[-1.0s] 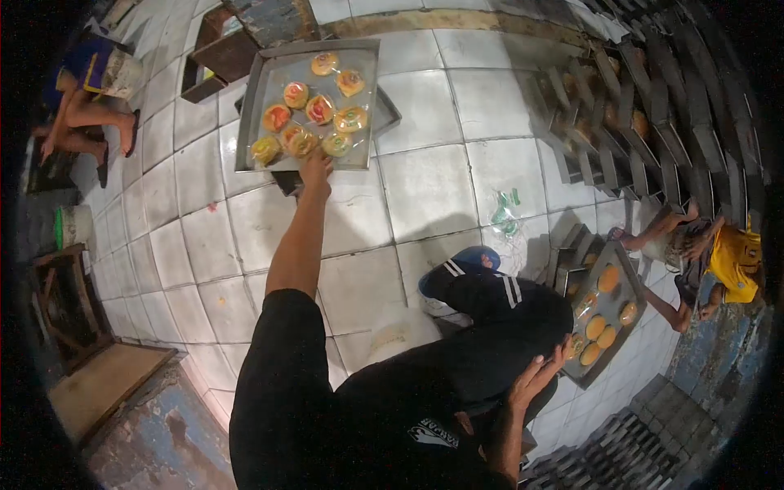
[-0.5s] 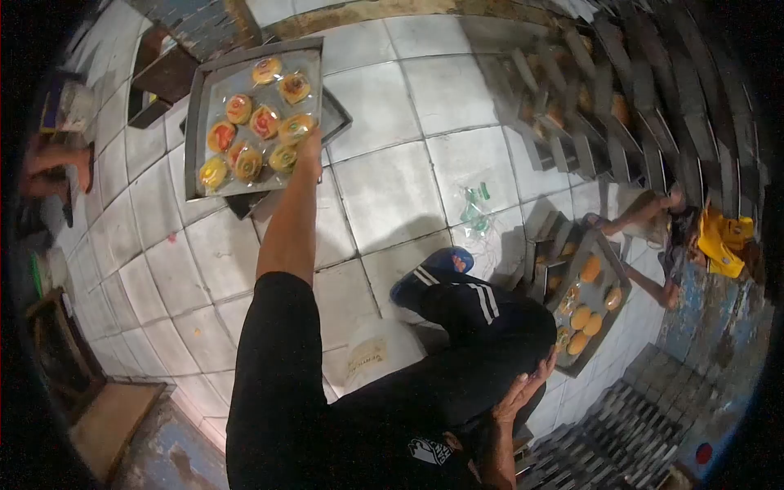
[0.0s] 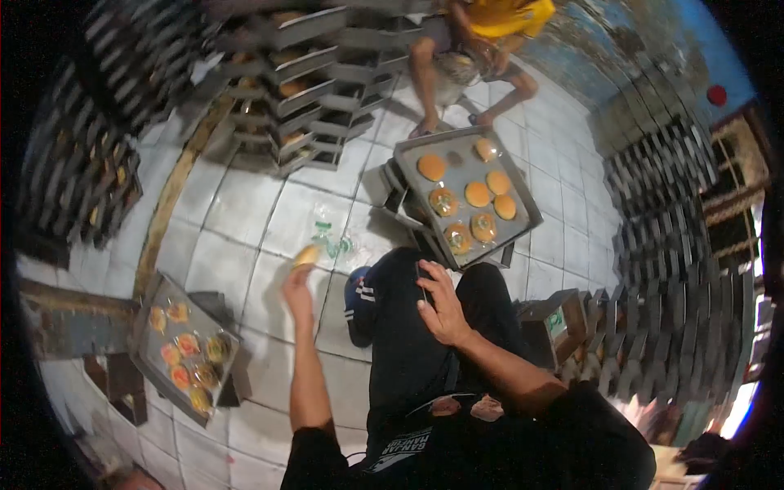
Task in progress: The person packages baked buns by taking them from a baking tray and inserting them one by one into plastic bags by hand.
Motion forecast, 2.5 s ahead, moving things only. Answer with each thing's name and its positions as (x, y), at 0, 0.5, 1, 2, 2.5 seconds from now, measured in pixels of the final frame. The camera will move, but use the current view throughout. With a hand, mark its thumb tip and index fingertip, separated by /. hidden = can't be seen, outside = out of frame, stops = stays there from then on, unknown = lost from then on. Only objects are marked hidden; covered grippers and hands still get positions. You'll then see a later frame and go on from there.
left hand: (305, 270)/(309, 265) (466, 287)/(460, 265) (484, 325)/(484, 308) (490, 306)/(488, 292) (485, 307)/(482, 293)
right hand: (422, 302)/(422, 282) (501, 330)/(510, 308) (570, 338)/(567, 333) (573, 321)/(574, 319) (570, 319)/(571, 317)

